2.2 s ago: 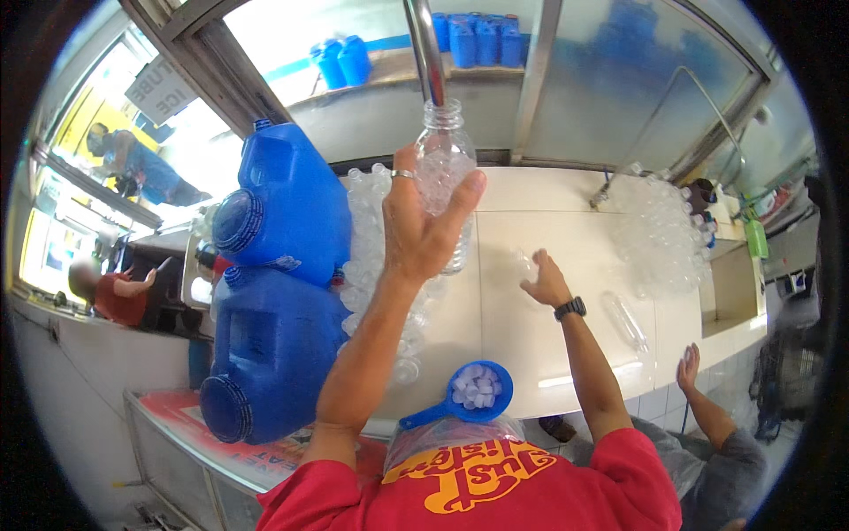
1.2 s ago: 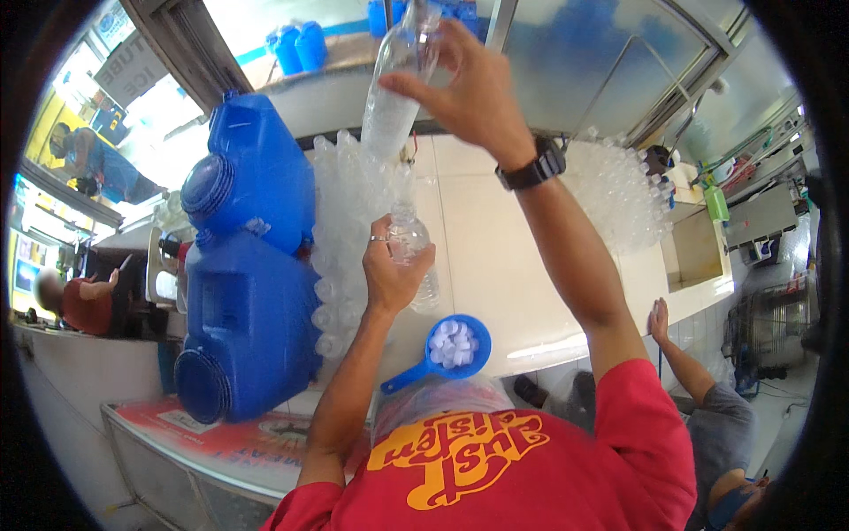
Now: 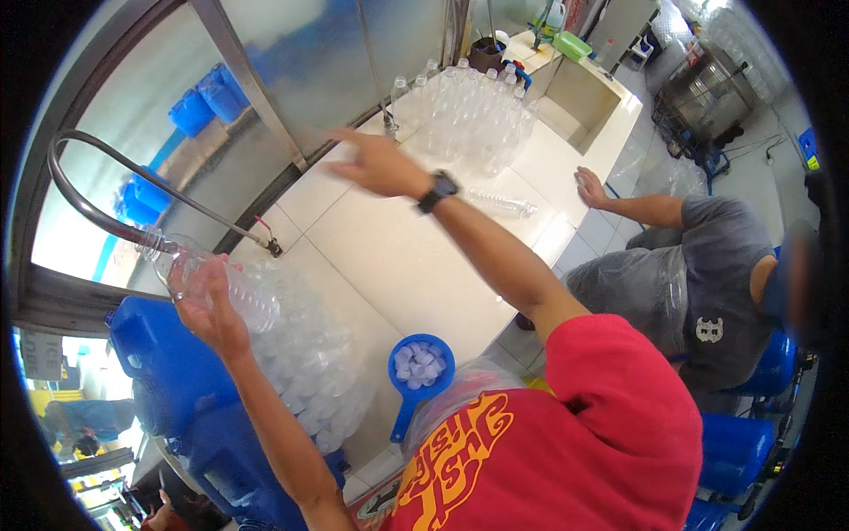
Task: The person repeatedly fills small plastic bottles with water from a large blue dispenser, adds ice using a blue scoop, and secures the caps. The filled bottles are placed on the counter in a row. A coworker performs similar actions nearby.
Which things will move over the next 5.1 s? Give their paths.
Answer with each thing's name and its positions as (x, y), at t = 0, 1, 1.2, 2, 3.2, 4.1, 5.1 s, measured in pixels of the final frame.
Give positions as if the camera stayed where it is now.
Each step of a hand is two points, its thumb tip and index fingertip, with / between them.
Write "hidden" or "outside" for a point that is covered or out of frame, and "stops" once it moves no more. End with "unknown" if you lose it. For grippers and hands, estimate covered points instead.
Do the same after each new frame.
clear plastic bottle: (219, 283) (209, 262) (206, 260) (350, 372) hidden hidden hidden
clear plastic bottle: (501, 204) (289, 206) (241, 241) (166, 287) (205, 282) (181, 284) (343, 393)
clear plastic bottle: hidden hidden hidden hidden (501, 130) (380, 163) (178, 257)
clear plastic bottle: hidden hidden hidden hidden (472, 157) (446, 238) (446, 238)
left hand: (217, 264)/(191, 248) (217, 242)/(198, 244) (214, 240)/(194, 245) (365, 373)/(341, 355) (213, 277)/(187, 254) (225, 249)/(202, 240) (370, 383)/(340, 360)
right hand: (330, 174)/(331, 140) (323, 210)/(305, 154) (289, 228)/(261, 161) (165, 268)/(167, 192) (483, 144)/(496, 111) (374, 190)/(374, 144) (166, 268)/(164, 212)

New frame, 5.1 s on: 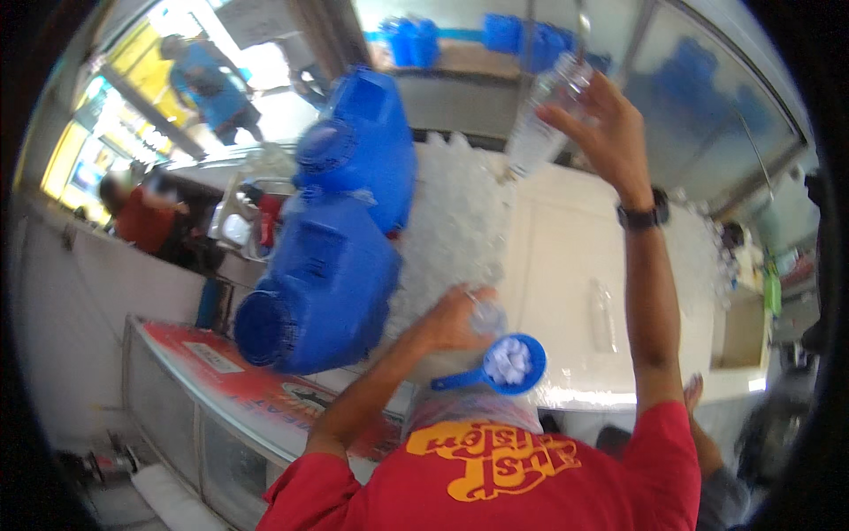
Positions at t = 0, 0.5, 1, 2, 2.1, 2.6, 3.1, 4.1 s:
clear plastic bottle: (547, 117) (555, 120) (525, 133) (532, 138) (534, 137) (537, 166) (505, 263) (427, 345)
left hand: (488, 333)/(492, 296) (477, 337)/(498, 309) (550, 152)/(534, 111) (562, 173)/(538, 141) (566, 175)/(539, 140) (566, 203)/(545, 174) (523, 303)/(512, 270) (434, 401)/(425, 338)
right hand: (540, 111)/(566, 87) (549, 119)/(568, 84) (596, 149)/(598, 126) (559, 210)/(568, 192) (537, 190)/(545, 173) (518, 179)/(516, 167) (541, 301)/(546, 290) (523, 348)/(527, 334)

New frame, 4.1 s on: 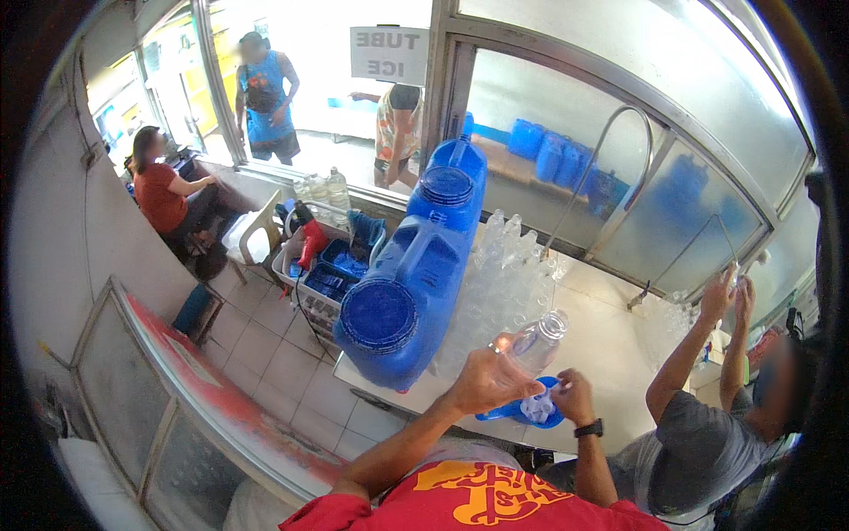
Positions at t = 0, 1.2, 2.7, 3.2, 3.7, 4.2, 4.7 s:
clear plastic bottle: hidden hidden (523, 363) (523, 363) (523, 363) (516, 373) (490, 397)
clear plastic bottle: (531, 348) (542, 400) (545, 401) (579, 360) (554, 319) (557, 312) (557, 312)
white bottle cap: hidden (575, 360) (602, 409) (630, 351) (592, 321) (565, 301) (565, 301)
left hand: (535, 393)/(524, 346) (504, 417)/(527, 413) (503, 427)/(512, 394) (525, 398)/(544, 373) (521, 398)/(511, 370) (524, 384)/(518, 367) (499, 404)/(495, 386)
right hand: (555, 388)/(559, 376) (584, 384)/(568, 353) (607, 389)/(604, 412) (615, 336)/(620, 357) (552, 309)/(566, 308) (533, 405)/(536, 403) (535, 408)/(538, 396)

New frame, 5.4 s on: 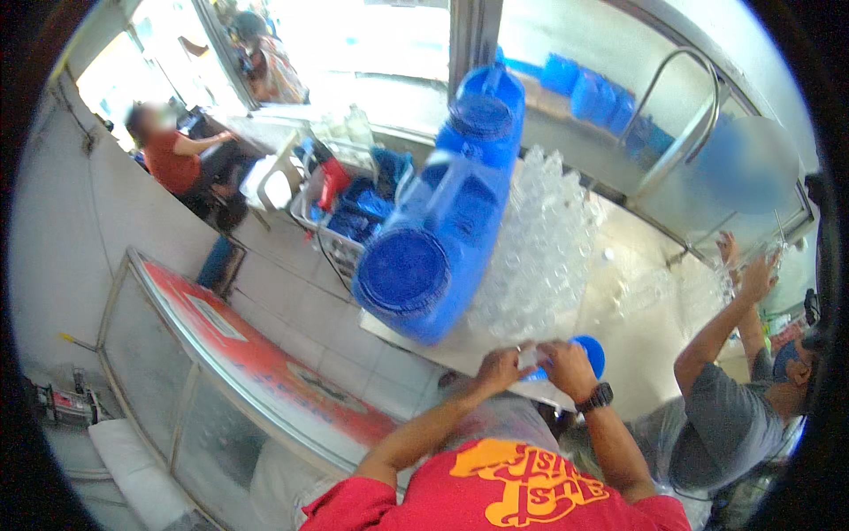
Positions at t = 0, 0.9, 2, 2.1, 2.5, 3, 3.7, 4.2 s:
clear plastic bottle: hidden hidden hidden hidden hidden (548, 290) (564, 308) (577, 305)
clear plastic bottle: (528, 358) (538, 371) (639, 306) (620, 294) (594, 288) stops
white bottle cap: hidden (597, 371) (663, 292) (638, 281) (608, 277) stops
left hand: (535, 370)/(527, 345) (493, 351)/(522, 343) (557, 391)/(560, 330) (547, 389)/(546, 339) (548, 346)/(544, 325) (569, 305)/(567, 288) (566, 323)/(570, 304) (581, 317)/(580, 295)
right hand: (541, 361)/(540, 349) (596, 379)/(597, 352) (644, 278)/(656, 285) (620, 271)/(634, 272) (592, 288)/(606, 283) (565, 357)/(570, 354) (578, 327)/(585, 312) (580, 319)/(586, 302)

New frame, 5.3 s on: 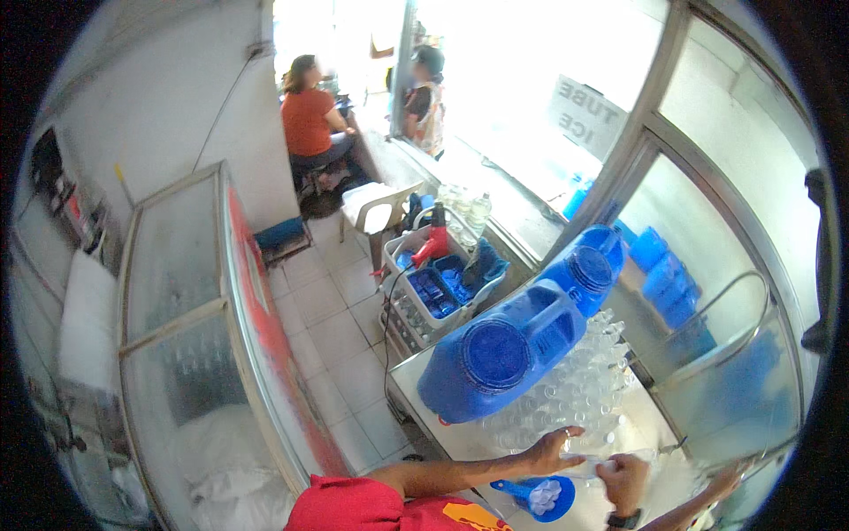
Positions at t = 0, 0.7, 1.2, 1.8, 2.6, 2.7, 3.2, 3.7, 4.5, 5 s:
clear plastic bottle: hidden hidden hidden hidden (597, 428) (597, 428) (597, 428) (588, 425) (614, 444) (581, 494)
clear plastic bottle: (584, 466) (597, 493) (572, 522) (610, 463) (599, 462) stops
white bottle cap: hidden (646, 513) outside (623, 460) (599, 460) stops
white bottle cap: hidden hidden hidden hidden hidden hidden hidden (599, 425) (643, 444) (634, 511)
left hand: (578, 463)/(585, 428) (577, 461)/(582, 475) (542, 523)/(565, 492) (519, 493)/(541, 439) (509, 479)/(531, 444) (512, 479)/(534, 445) (502, 477)/(516, 445) (499, 472)/(510, 438) (546, 435)/(543, 417) (544, 461)/(556, 464)
right hand: (596, 469)/(610, 465) (640, 525)/(653, 505) outside (623, 449)/(628, 458) (542, 496)/(546, 489) (542, 496)/(544, 490) (551, 495)/(555, 491) (594, 433)/(598, 424) (636, 452)/(643, 441) outside/(634, 503)

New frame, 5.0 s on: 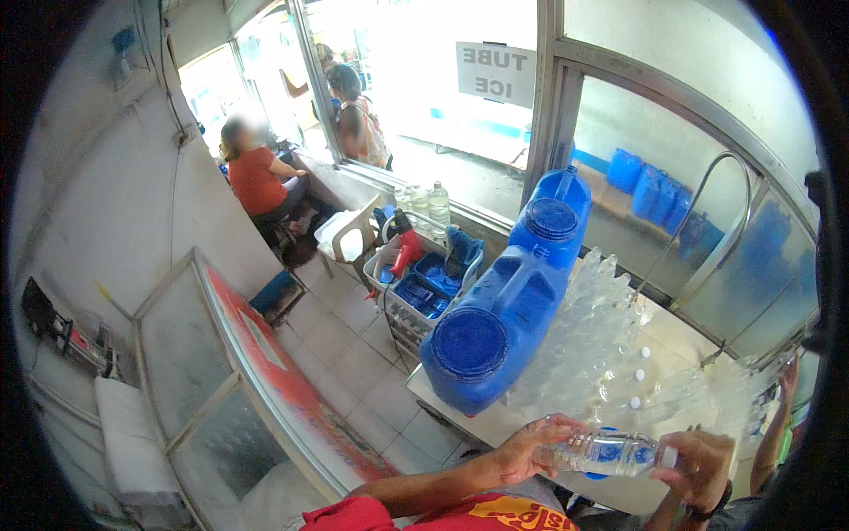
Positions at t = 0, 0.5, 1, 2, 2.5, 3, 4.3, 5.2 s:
clear plastic bottle: (604, 454) (593, 468) (618, 439) (605, 413) stops
clear plastic bottle: hidden hidden hidden (611, 357) (611, 357) (618, 362) (574, 466) (589, 481)
white bottle cap: (669, 457) (659, 471) (649, 447) (630, 405) stops
white bottle cap: hidden hidden hidden hidden (645, 391) hidden (643, 465) (664, 466)
left hand: (564, 427)/(581, 425) (555, 443)/(568, 449) (565, 476)/(582, 413) (523, 434)/(525, 402) (515, 432)/(519, 402) (493, 438)/(484, 410) (524, 440)/(545, 439) (551, 510)/(577, 475)
right hand: (646, 488)/(672, 444) (654, 467)/(669, 465) (674, 415)/(673, 438) (591, 443)/(596, 439) (642, 396)/(648, 387) (623, 353)/(624, 343) (635, 482)/(636, 445) (666, 452)/(653, 476)

